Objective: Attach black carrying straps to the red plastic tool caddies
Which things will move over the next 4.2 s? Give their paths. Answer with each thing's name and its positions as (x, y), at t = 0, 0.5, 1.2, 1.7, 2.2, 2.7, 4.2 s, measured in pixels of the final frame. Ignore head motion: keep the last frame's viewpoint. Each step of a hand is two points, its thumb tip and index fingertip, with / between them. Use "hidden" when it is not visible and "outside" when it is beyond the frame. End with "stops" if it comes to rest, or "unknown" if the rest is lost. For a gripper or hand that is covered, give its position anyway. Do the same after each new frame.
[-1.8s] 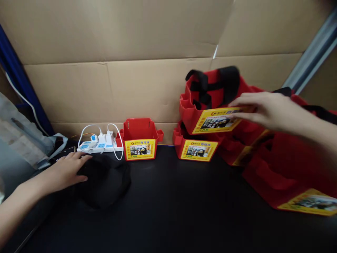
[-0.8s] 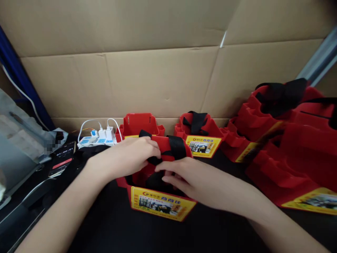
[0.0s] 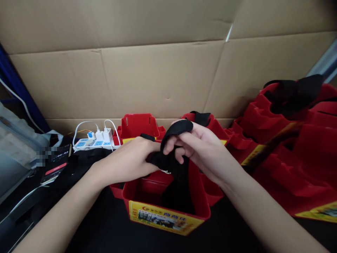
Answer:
black strap with metal rings: (174, 156) (168, 156) (168, 155) (167, 154) (167, 149) (160, 150) (176, 142)
left hand: (156, 164)/(162, 162) (159, 166)/(154, 171) (162, 153)/(162, 156) (157, 155)/(162, 148) (160, 161)/(165, 150) (153, 151)/(150, 138) (140, 139)/(138, 130)
right hand: (173, 127)/(171, 129) (165, 151)/(158, 149) (165, 153)/(163, 150) (169, 155)/(164, 155) (170, 160)/(166, 162) (164, 155)/(164, 152) (191, 133)/(175, 129)

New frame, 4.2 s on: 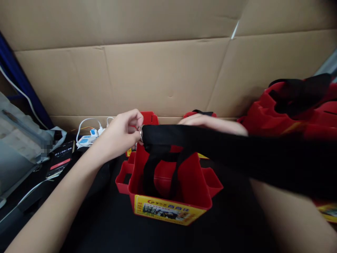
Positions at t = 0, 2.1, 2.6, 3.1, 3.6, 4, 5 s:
red plastic tool caddy with yellow label: (170, 184) (170, 184) (170, 184) (170, 182) (169, 181) (166, 190) (172, 174)
black strap with metal rings: (179, 139) (182, 145) (168, 159) (153, 152) (167, 162) (208, 171) (173, 175)
left hand: (143, 136)/(141, 127) (129, 133)/(130, 132) (146, 179)/(161, 173) (158, 125)/(157, 127) (147, 133)/(147, 129) (143, 142)/(144, 143) (143, 141)/(145, 142)
right hand: (195, 130)/(178, 127) (201, 119)/(201, 115) (185, 157)/(182, 153) (188, 146)/(173, 142) (172, 153)/(164, 145) (267, 166)/(261, 178) (186, 176)/(182, 179)

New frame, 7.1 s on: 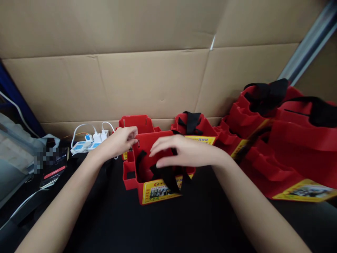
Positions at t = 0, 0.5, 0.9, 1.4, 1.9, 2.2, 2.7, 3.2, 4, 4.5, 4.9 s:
red plastic tool caddy with yellow label: (159, 167) (144, 177) (143, 181) (144, 181) (144, 181) (145, 179) (146, 181) (146, 182) (149, 183) (140, 107) (138, 113)
black strap with metal rings: (166, 172) (156, 184) (154, 172) (158, 172) (159, 170) (161, 167) (171, 168) (178, 163) (193, 180) (204, 192) (191, 199)
left hand: (136, 140)/(135, 140) (142, 143)/(147, 141) (145, 146)/(150, 145) (146, 146)/(149, 146) (145, 146)/(148, 146) (146, 145)/(149, 145) (147, 146)/(150, 146) (147, 146)/(150, 145) (135, 206)/(127, 205) (136, 115)/(129, 112) (134, 120)/(131, 113)
right hand: (159, 157)/(154, 153) (174, 143)/(167, 141) (173, 146)/(164, 141) (175, 150)/(162, 141) (181, 154)/(172, 148) (171, 149)/(170, 154) (179, 149)/(168, 144) (184, 149)/(179, 147) unknown

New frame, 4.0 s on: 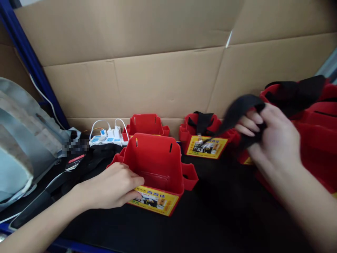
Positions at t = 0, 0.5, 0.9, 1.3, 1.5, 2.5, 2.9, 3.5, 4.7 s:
red plastic tool caddy with yellow label: (153, 174) (149, 106) (148, 111) (147, 115) stops
red plastic tool caddy with yellow label: (204, 136) (204, 136) (204, 136) (204, 136) (204, 136) (209, 144) (181, 162) (194, 186) (165, 179)
black strap with metal rings: (198, 179) (209, 192) (195, 198) (177, 192) (167, 187) (101, 167) (91, 164) (91, 164) hidden
black strap with metal rings: (202, 123) (202, 123) (202, 123) (202, 123) (202, 123) (202, 123) (183, 146) (192, 168) (166, 168)
left hand: (139, 191)/(132, 190) (145, 113)/(139, 110) (143, 118)/(141, 112) (146, 121)/(150, 107) (163, 186)/(167, 142) (92, 157)/(97, 145) (164, 151)/(164, 152) (163, 133)/(163, 122) (162, 152)/(172, 151)

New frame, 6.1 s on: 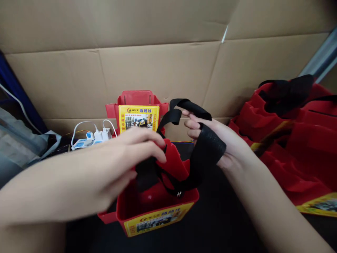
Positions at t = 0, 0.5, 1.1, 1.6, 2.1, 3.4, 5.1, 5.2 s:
red plastic tool caddy with yellow label: (157, 193) (157, 193) (157, 193) (157, 193) (157, 193) (157, 193) (159, 187) (161, 185)
black strap with metal rings: (197, 137) (165, 136) (156, 141) (169, 143) (162, 137) (150, 147) (174, 155) (174, 159)
left hand: (142, 166)/(166, 158) (173, 175)/(164, 176) (171, 171)/(156, 172) (149, 158)/(148, 172) (151, 152)/(146, 165) (80, 104)/(80, 115) (143, 145)/(139, 149) (143, 144)/(138, 148)
right hand: (188, 116)/(184, 110) (186, 125)/(177, 121) (164, 157)/(165, 164) (206, 125)/(203, 128) (168, 149)/(162, 151) (225, 107)/(226, 101) (153, 166)/(155, 162) (161, 180)/(169, 181)

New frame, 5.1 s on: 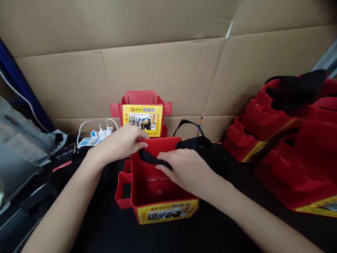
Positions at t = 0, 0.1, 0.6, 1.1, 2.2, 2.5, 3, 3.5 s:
red plastic tool caddy with yellow label: (161, 183) (163, 182) (166, 180) (166, 183) (162, 192) (161, 192) (161, 195) hidden
black strap with metal rings: (176, 153) (176, 157) (175, 152) (185, 163) (180, 173) (176, 167) (203, 152) (210, 166)
left hand: (146, 143)/(141, 147) (146, 142)/(141, 146) (147, 143)/(141, 147) (150, 144)/(144, 149) (150, 148)/(149, 151) (150, 149)/(149, 151) (149, 147)/(148, 147) unknown
right hand: (156, 164)/(158, 160) (163, 177)/(171, 179) (173, 153)/(169, 146) (190, 144)/(182, 144) (193, 156)/(190, 156) (196, 155)/(184, 144) (205, 149)/(204, 145) (221, 171)/(215, 168)

